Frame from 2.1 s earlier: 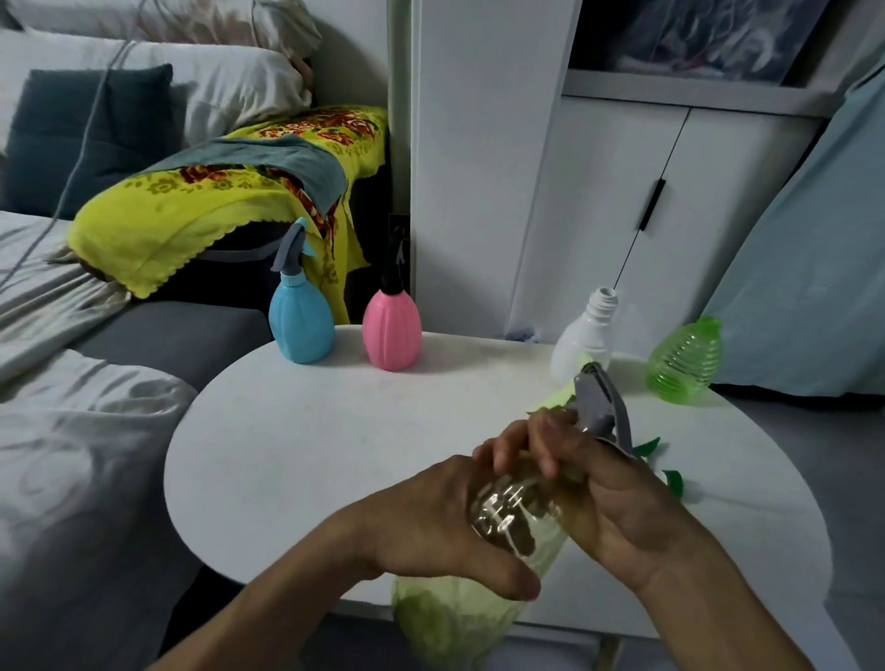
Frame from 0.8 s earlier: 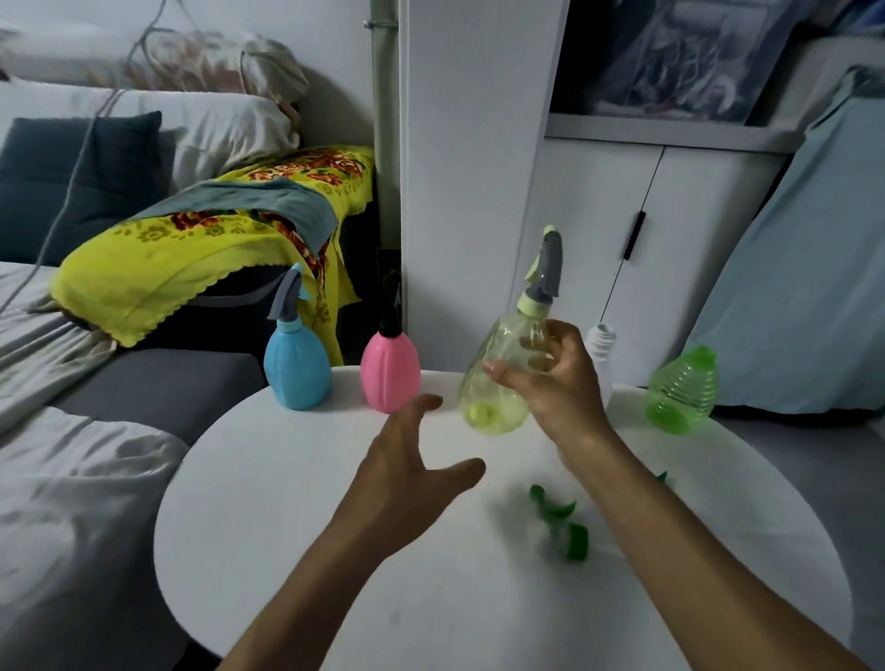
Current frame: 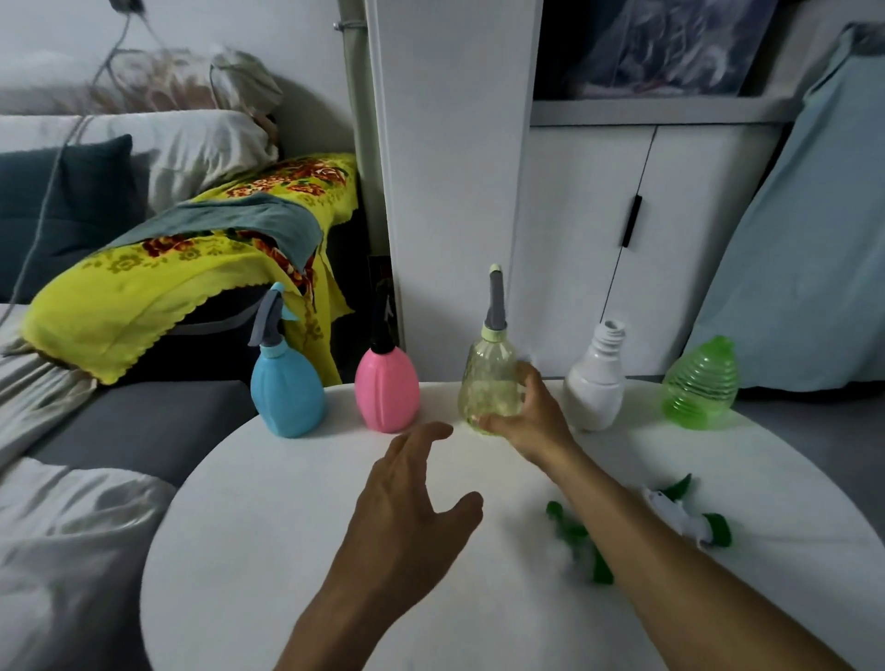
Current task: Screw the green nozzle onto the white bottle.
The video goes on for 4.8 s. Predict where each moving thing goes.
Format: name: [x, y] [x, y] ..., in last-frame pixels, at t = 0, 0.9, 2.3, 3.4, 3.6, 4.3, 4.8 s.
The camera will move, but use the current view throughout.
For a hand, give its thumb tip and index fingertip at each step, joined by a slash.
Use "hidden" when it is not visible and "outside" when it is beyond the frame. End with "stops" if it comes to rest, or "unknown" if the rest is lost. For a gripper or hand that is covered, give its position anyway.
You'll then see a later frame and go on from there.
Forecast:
white bottle: [595, 383] [621, 407] [465, 507] [459, 537] [461, 551] [462, 547] [468, 549]
green and clear spray nozzle: [575, 545] [575, 545] [794, 366] [590, 514] [583, 539] [593, 542] [594, 543]
left hand: [485, 485]/[457, 417] [560, 514]/[506, 418] [475, 564]/[453, 477] [451, 572]/[458, 486] [448, 589]/[461, 497] [444, 573]/[462, 490] [447, 573]/[466, 493]
right hand: [472, 415]/[507, 368] [606, 369]/[615, 366] [757, 380]/[732, 358] [530, 548]/[558, 434] [533, 565]/[544, 507] [545, 564]/[553, 485] [547, 566]/[554, 488]

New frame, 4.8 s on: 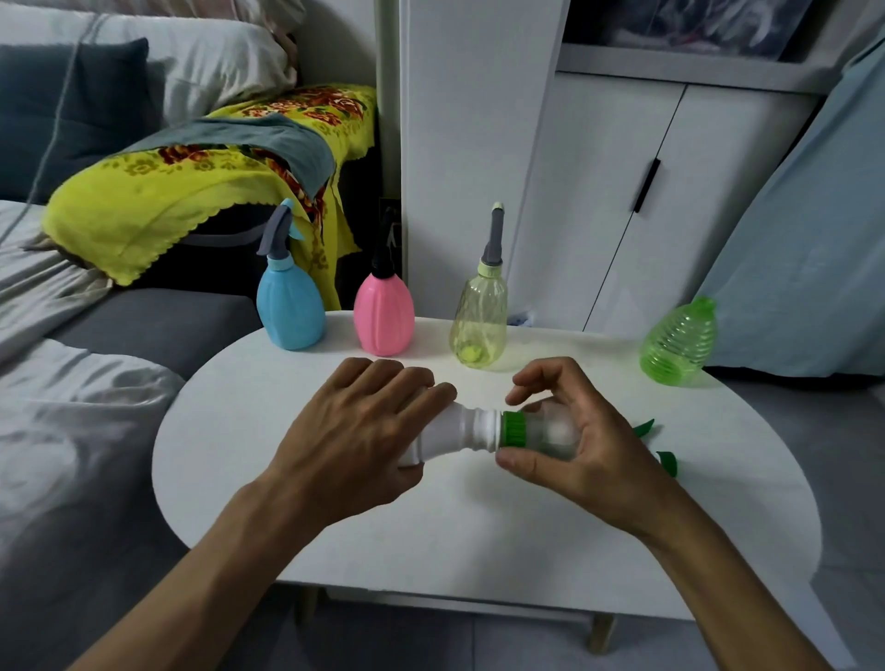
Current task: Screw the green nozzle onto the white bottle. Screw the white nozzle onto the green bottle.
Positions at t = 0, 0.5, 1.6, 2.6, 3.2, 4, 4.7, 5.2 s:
white bottle: [437, 434] [448, 439] [510, 485] [538, 481] [566, 456] [609, 270] [593, 294] [618, 316]
green and clear spray nozzle: [542, 430] [551, 451] [567, 313] [640, 347] [660, 338] [646, 212] [614, 242] [620, 246]
left hand: [418, 459]/[442, 394] [421, 465]/[447, 397] [534, 485]/[535, 436] [559, 550]/[546, 467] [566, 538]/[538, 431] [501, 405]/[479, 346] [498, 413]/[491, 364] [510, 432]/[502, 378]
right hand: [501, 450]/[517, 390] [508, 446]/[518, 400] [555, 371]/[533, 343] [548, 382]/[583, 399] [547, 381]/[574, 399] [591, 277]/[622, 270] [553, 327]/[603, 302] [688, 337]/[766, 323]

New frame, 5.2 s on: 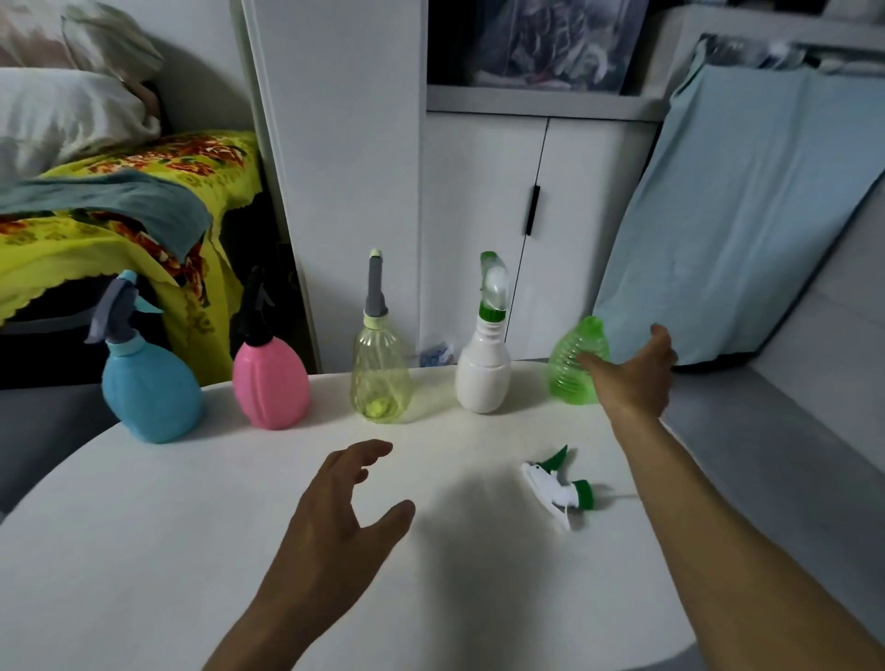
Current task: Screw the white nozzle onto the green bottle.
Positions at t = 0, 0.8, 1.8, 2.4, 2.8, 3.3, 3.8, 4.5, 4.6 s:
green ribbed bottle: [577, 362] [431, 494] [344, 496] [375, 498] [389, 502] [384, 499] [381, 509] [364, 513] [359, 517]
white spray nozzle with green trigger: [555, 490] hidden [599, 352] [627, 330] [546, 365] [487, 398] [483, 425] [474, 483] [471, 487]
left hand: [410, 507]/[394, 446] [488, 568]/[418, 414] [390, 559]/[345, 429] [395, 555]/[364, 433] [405, 560]/[378, 432] [402, 551]/[373, 430] [385, 564]/[375, 442] [355, 576]/[374, 445] [347, 585]/[373, 450]
right hand: [582, 358]/[647, 335] [438, 534]/[457, 423] [585, 385]/[576, 375] [605, 373]/[589, 333] [519, 420]/[503, 381] [454, 460]/[449, 407] [431, 496]/[441, 437] [431, 518]/[433, 470] [430, 525]/[428, 477]

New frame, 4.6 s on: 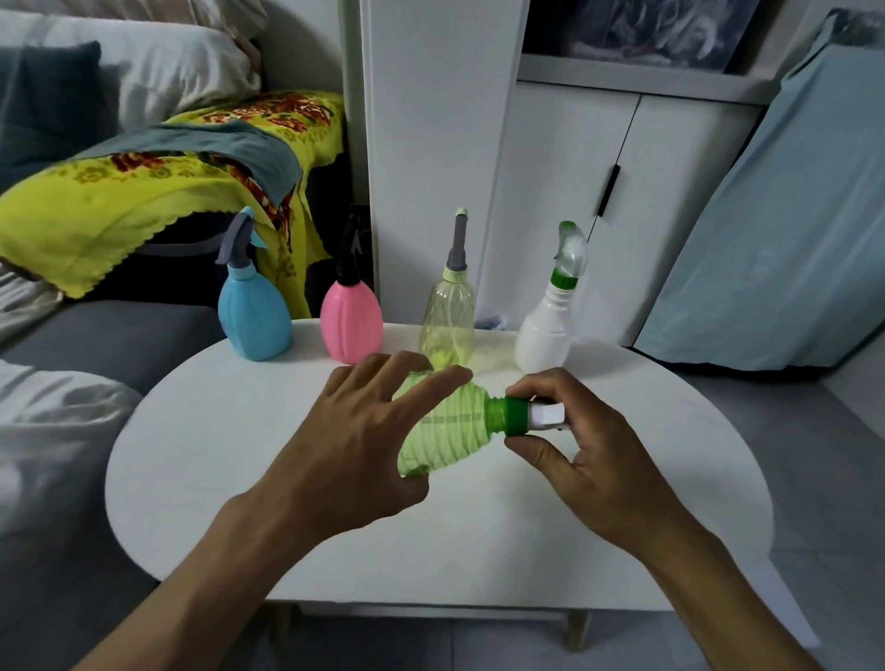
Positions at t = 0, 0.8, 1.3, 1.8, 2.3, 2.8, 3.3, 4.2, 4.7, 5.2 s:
green ribbed bottle: [445, 423] [444, 437] [451, 434] [454, 433] [456, 432] [462, 426] [486, 500] [503, 478] [517, 464] [512, 414]
white spray nozzle with green trigger: [542, 416] [536, 429] [548, 430] [549, 430] [549, 429] [561, 457] [569, 340] [578, 337] [583, 326] [566, 312]
left hand: [422, 483]/[458, 374] [415, 491]/[454, 386] [423, 484]/[459, 381] [420, 482]/[458, 380] [421, 481]/[460, 379] [466, 476]/[461, 380] [488, 459]/[526, 472] [511, 494]/[531, 453] [537, 497]/[514, 411] [541, 454]/[501, 367]
right hand: [502, 442]/[506, 401] [501, 437]/[499, 412] [497, 443]/[509, 384] [507, 437]/[514, 381] [502, 437]/[515, 387] [527, 392]/[523, 400] [573, 376]/[517, 356] [566, 369]/[533, 360] [573, 361]/[544, 358] [493, 423]/[523, 355]

